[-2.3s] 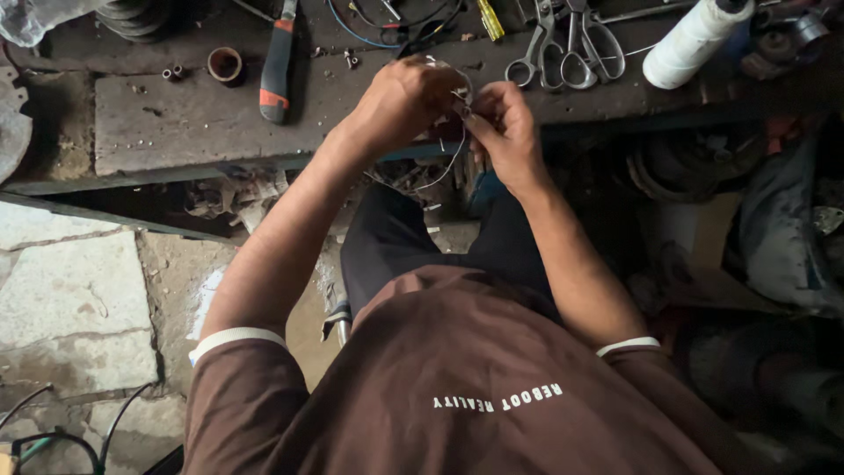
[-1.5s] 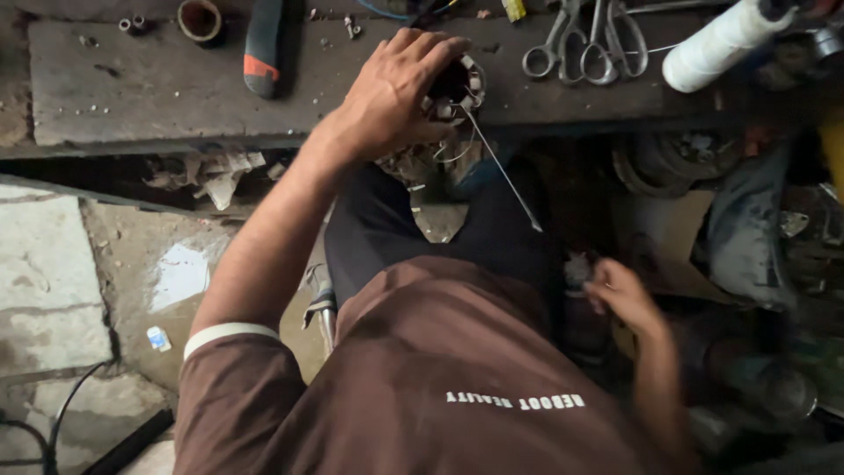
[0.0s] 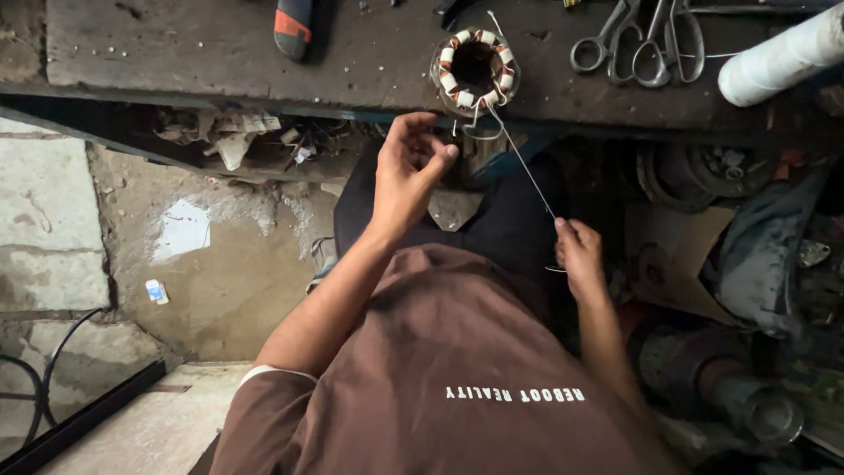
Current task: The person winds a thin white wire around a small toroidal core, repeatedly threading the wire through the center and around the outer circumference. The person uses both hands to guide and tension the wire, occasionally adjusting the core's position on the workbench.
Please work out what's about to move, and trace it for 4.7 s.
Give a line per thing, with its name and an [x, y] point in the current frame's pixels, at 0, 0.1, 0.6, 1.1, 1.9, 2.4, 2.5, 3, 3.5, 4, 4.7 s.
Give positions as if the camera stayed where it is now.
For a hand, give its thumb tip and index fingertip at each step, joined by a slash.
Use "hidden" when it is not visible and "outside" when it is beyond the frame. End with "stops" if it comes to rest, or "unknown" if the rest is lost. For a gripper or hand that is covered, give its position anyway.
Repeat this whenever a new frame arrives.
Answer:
thin white wire: [527, 172] [531, 172] [548, 179] [561, 195] [500, 136] [510, 149] [505, 151] [496, 156] [499, 143] [480, 168] [492, 162]
left hand: [452, 148]/[435, 119] [457, 150]/[442, 125] [467, 154]/[460, 136] [487, 123]/[474, 64] [483, 106]/[473, 90] [474, 107]/[473, 85] [477, 111]/[474, 88] [477, 117]/[471, 83] [479, 117]/[472, 82] [483, 105]/[473, 79] [488, 113]/[505, 81]
right hand: [560, 220]/[563, 241] [567, 223]/[571, 243] [599, 234]/[601, 253] [628, 255]/[632, 264] [498, 188]/[498, 167] [522, 186]/[514, 190] [514, 195]/[507, 198] [509, 214]/[507, 222] [531, 179]/[538, 209] [490, 205]/[472, 220] [521, 182]/[513, 208]

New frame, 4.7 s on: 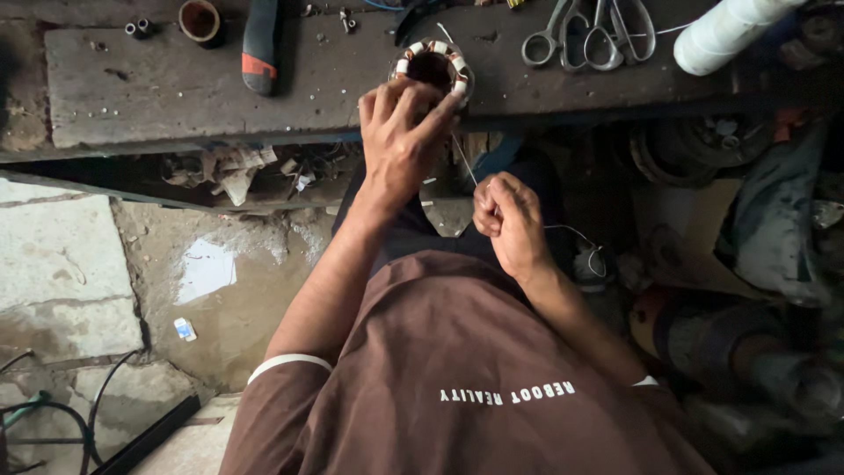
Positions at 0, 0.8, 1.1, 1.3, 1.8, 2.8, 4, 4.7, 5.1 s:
toroidal core with copper coils: [434, 75] [431, 76] [431, 76] [431, 76] [431, 76] [443, 49] [432, 75] stops
thin white wire: [467, 165] [462, 159] [503, 208] [471, 206] [479, 202] [497, 164] [469, 197] [483, 202] [438, 155]
left hand: [453, 118]/[461, 86] [486, 254]/[498, 205] [407, 181]/[402, 183] [338, 139]/[323, 119] [425, 183]/[419, 202] [462, 97]/[468, 69] [449, 124]/[458, 105] [469, 143]/[452, 113] [497, 211]/[481, 210]
right hand: [498, 180]/[495, 207] [499, 238]/[494, 240] [593, 244]/[593, 228] [606, 234]/[607, 230] [541, 223]/[542, 224] [542, 198]/[535, 191] [520, 205]/[514, 199] [548, 185]/[541, 175] [501, 168]/[499, 160]

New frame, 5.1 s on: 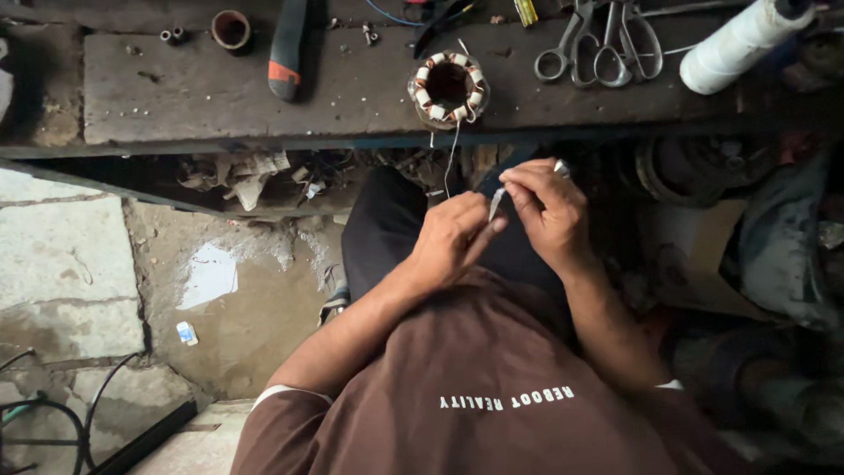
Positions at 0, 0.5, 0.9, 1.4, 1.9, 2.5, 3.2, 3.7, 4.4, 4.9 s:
thin white wire: [450, 165] [506, 156] [506, 119] [502, 108] [500, 101] [465, 125] [443, 92] [441, 141] [436, 150] [463, 139]
copper wire needle: hidden [487, 87] [488, 53] [479, 43] [470, 52] [455, 68] [458, 69] hidden hidden hidden
left hand: [506, 222]/[490, 220] [465, 117]/[448, 74] [454, 120]/[448, 79] [454, 121]/[447, 82] [451, 119]/[448, 95] [453, 118]/[448, 95] [451, 121]/[440, 98] [443, 191]/[430, 169] [435, 185]/[431, 181] [492, 215]/[470, 167]
right hand: [511, 179]/[510, 172] [521, 59]/[519, 52] [516, 22]/[513, 17] [514, 5]/[507, 2] outside [441, 25]/[434, 13] [451, 27]/[443, 18] [441, 201]/[448, 192] [479, 161]/[474, 146] [482, 50]/[483, 35]

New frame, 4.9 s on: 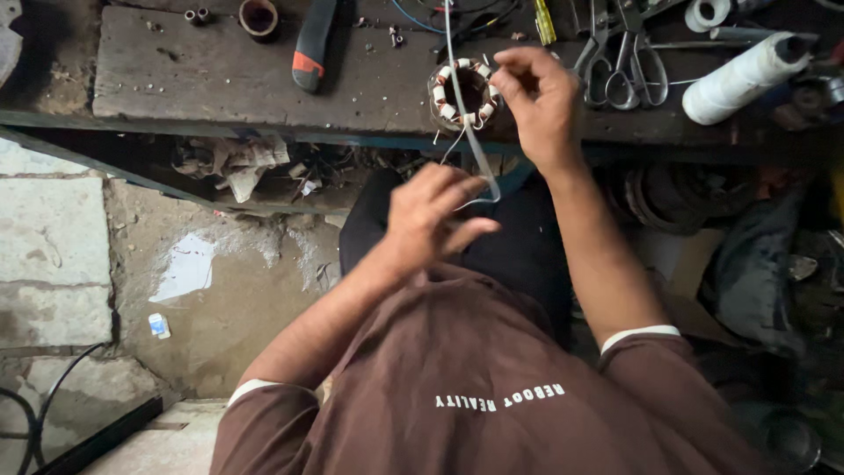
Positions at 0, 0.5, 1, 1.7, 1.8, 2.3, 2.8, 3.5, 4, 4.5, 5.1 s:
toroidal core with copper coils: [466, 95] [463, 97] [460, 97] [461, 97] [461, 97] [461, 97] [461, 94] [468, 89] [508, 90] stops
thin white wire: [477, 152] [450, 67] [450, 67] [450, 67] [450, 67] [450, 67] [454, 154] [460, 152] [507, 101] [585, 207] [505, 160]
left hand: [497, 225]/[480, 178] [434, 100]/[405, 74] [430, 96]/[404, 80] [451, 135]/[406, 88] [450, 135]/[406, 85] [441, 123]/[407, 83] [464, 103]/[479, 69] [468, 110]/[473, 101] outside [594, 11]/outside [595, 88]/[602, 25]
right hand: [495, 74]/[497, 61] [493, 73]/[485, 68] [472, 99]/[476, 85] [469, 103]/[468, 98] [469, 103]/[469, 103] [475, 111]/[475, 104] [474, 113]/[475, 109] [470, 141]/[473, 129] [583, 203]/[579, 205] [722, 314]/[722, 317] [484, 191]/[484, 179]

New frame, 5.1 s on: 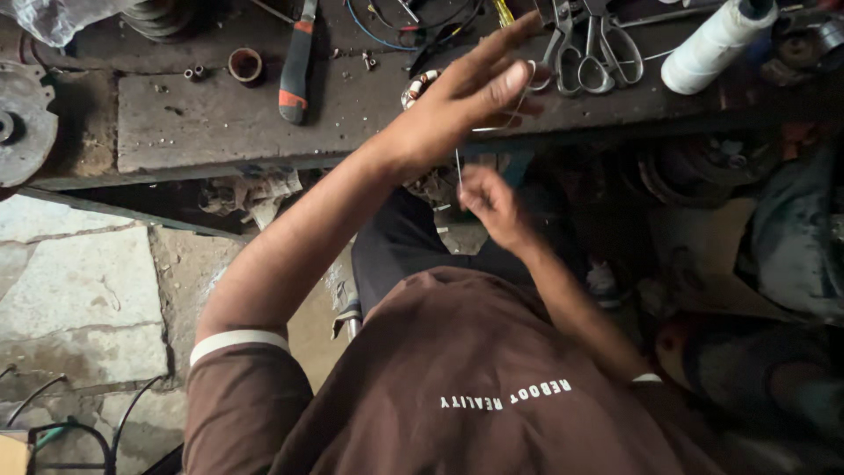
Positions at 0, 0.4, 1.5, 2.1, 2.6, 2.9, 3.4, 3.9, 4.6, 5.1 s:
toroidal core with copper coils: [429, 95] [429, 95] [418, 107] [416, 109] [416, 111] [419, 109] [423, 107] [416, 116] stops
thin white wire: [460, 165] [537, 195] [534, 209] [542, 193] [524, 210] [494, 213] [498, 206] [448, 188] [449, 187] [418, 206]
left hand: [512, 84]/[526, 21] [505, 161]/[497, 109] [428, 136]/[425, 126] [428, 140]/[421, 120] [426, 139]/[414, 117] [437, 139]/[419, 117] [436, 151]/[420, 123] [481, 247]/[472, 201] [491, 260]/[492, 221] [300, 182]/[312, 189]
right hand: [470, 195]/[470, 184] [575, 218]/[572, 240] [593, 234]/[590, 247] [648, 229]/[637, 228] [626, 237]/[631, 250] [547, 250]/[551, 254] [549, 244]/[551, 254] [475, 264]/[476, 258] [486, 237]/[491, 232] [532, 236]/[530, 244]

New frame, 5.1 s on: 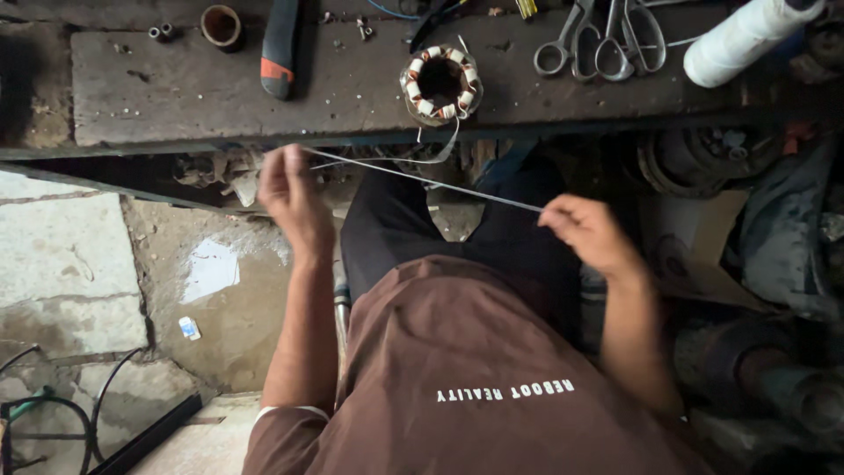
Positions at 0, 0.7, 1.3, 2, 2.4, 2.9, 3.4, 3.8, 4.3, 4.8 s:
thin white wire: [429, 181] [497, 163] [432, 157] [439, 134] [444, 146] stops
left hand: [298, 148]/[311, 157] [445, 207]/[436, 217] [457, 212]/[458, 204] [404, 141]/[398, 156] [410, 146]/[407, 166] [424, 155]/[418, 173] [422, 154]/[416, 174] [422, 155]/[417, 177] [420, 152]/[406, 165] [427, 121]/[419, 122]
right hand: [546, 217]/[542, 224] [493, 224]/[490, 218] [476, 204]/[479, 196] [463, 113]/[476, 101] [457, 117]/[466, 108] [461, 116]/[471, 106] [462, 120]/[470, 108] [462, 122]/[470, 109] [464, 121]/[477, 96] [470, 113]/[474, 102]

